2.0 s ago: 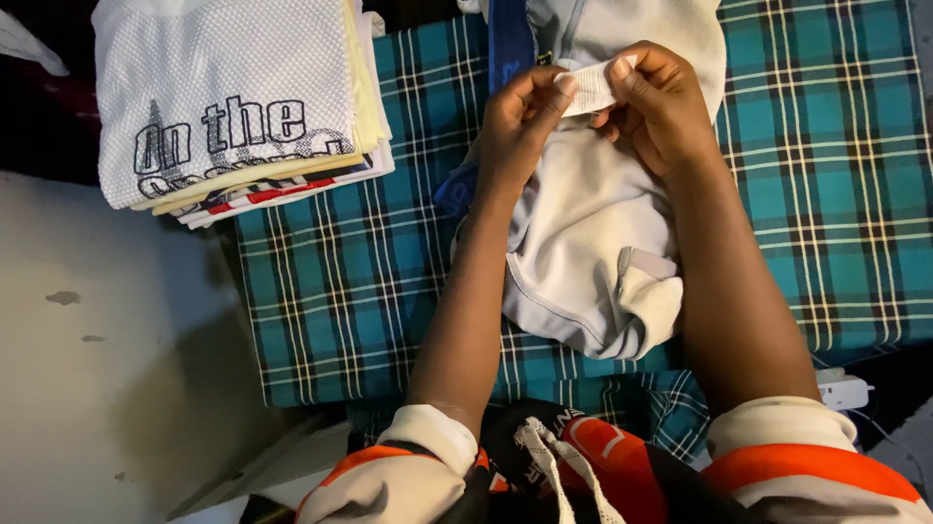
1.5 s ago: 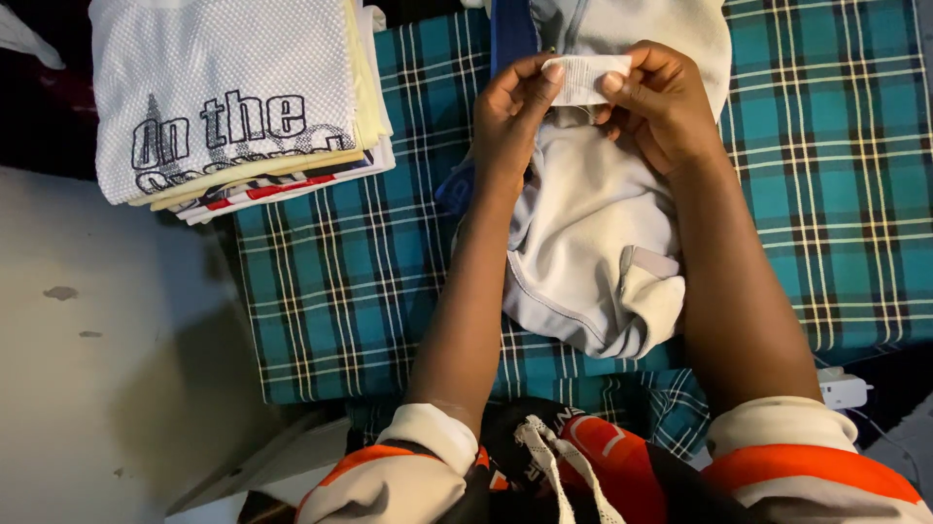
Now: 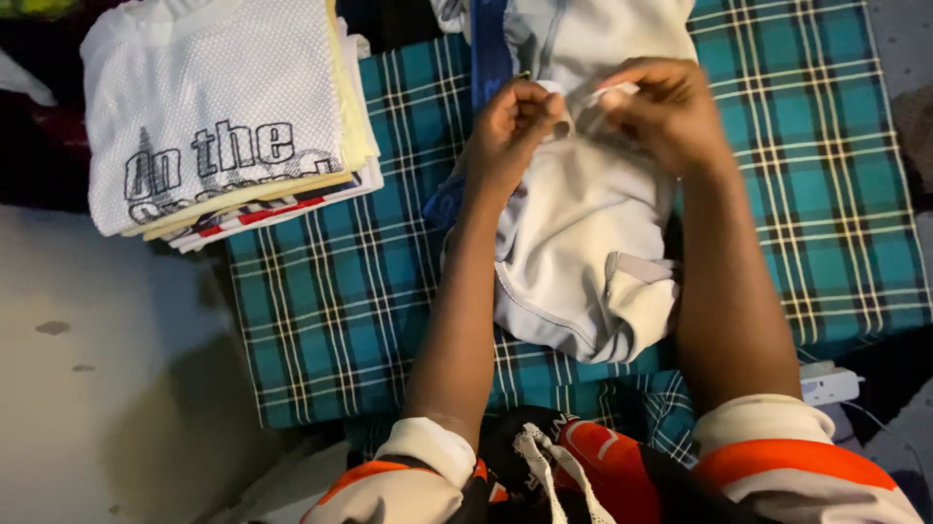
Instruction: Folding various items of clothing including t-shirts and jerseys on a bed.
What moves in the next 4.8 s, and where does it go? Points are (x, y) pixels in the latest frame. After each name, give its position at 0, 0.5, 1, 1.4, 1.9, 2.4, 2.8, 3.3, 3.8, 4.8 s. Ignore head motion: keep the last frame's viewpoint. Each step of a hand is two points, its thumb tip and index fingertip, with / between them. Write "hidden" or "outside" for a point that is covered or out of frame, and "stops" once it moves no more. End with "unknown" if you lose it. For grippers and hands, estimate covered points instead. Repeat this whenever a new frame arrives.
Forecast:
light grey pants with blue waistband: (586, 160) (606, 148) (592, 146) (584, 148) (568, 177) (570, 174) stops
small white care label piece: (615, 92) (919, 74) hidden hidden hidden hidden hidden hidden hidden hidden
left hand: (558, 108)/(551, 102) (545, 105)/(539, 100) (497, 106)/(472, 98) (501, 127)/(458, 86) (507, 125)/(490, 74) (553, 119)/(475, 64) (527, 108)/(486, 70) (530, 106)/(512, 89) (537, 104)/(522, 84) (522, 106)/(518, 87)
right hand: (607, 97)/(604, 88) (872, 19)/outside outside (646, 71)/(678, 42) (551, 128)/(572, 103) (574, 116)/(575, 95) (581, 103)/(579, 109) (587, 103)/(601, 83) (565, 125)/(569, 122) (608, 94)/(610, 91)

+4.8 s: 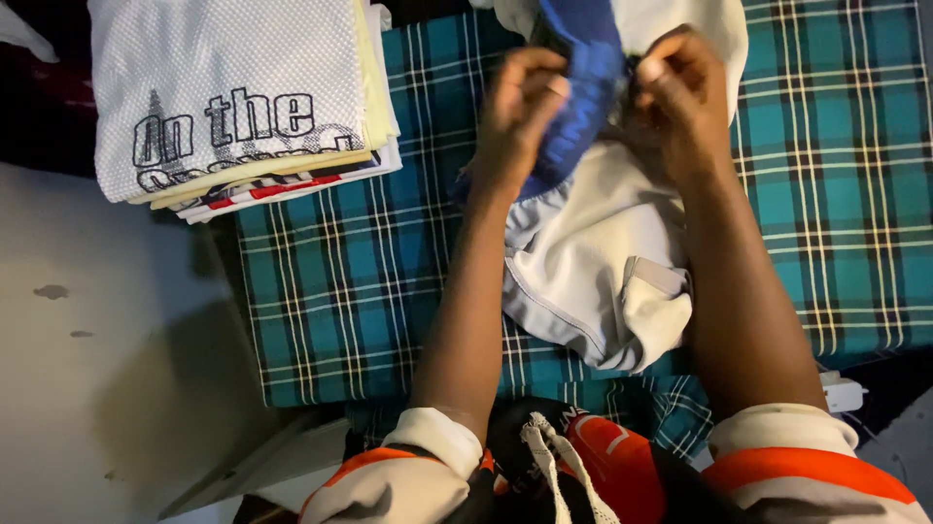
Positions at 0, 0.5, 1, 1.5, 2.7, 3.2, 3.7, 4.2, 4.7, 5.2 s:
light grey pants with blue waistband: (609, 157) (604, 115) (640, 194) (669, 393) (632, 411) (632, 411) (632, 411) (632, 411) (643, 373) (676, 405)
left hand: (557, 82)/(553, 61) (664, 200)/(684, 170) (523, 257)/(478, 221) (474, 221)/(438, 139) (546, 350)/(534, 335) (547, 352)/(536, 337) (543, 346)/(535, 334) (546, 341)/(536, 329) (629, 322)/(629, 277) (649, 318)/(633, 293)
right hand: (650, 75)/(651, 73) (692, 33)/outside (815, 90)/(804, 29) outside (721, 516)/(816, 519) outside outside outside/(821, 384) (643, 379)/(655, 380) (632, 368)/(619, 347)

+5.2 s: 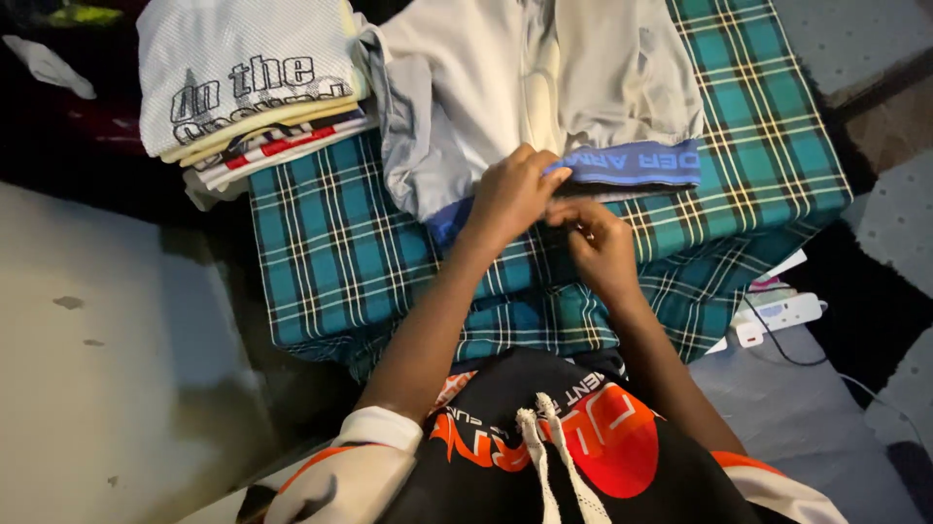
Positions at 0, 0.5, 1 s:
light grey pants with blue waistband: (536, 95) (562, 176) (540, 163)
left hand: (568, 174)/(556, 165) (617, 376)/(626, 336) (500, 76)/(476, 73)
right hand: (573, 237)/(557, 215) (563, 168)/(565, 156) (570, 119)/(551, 118)

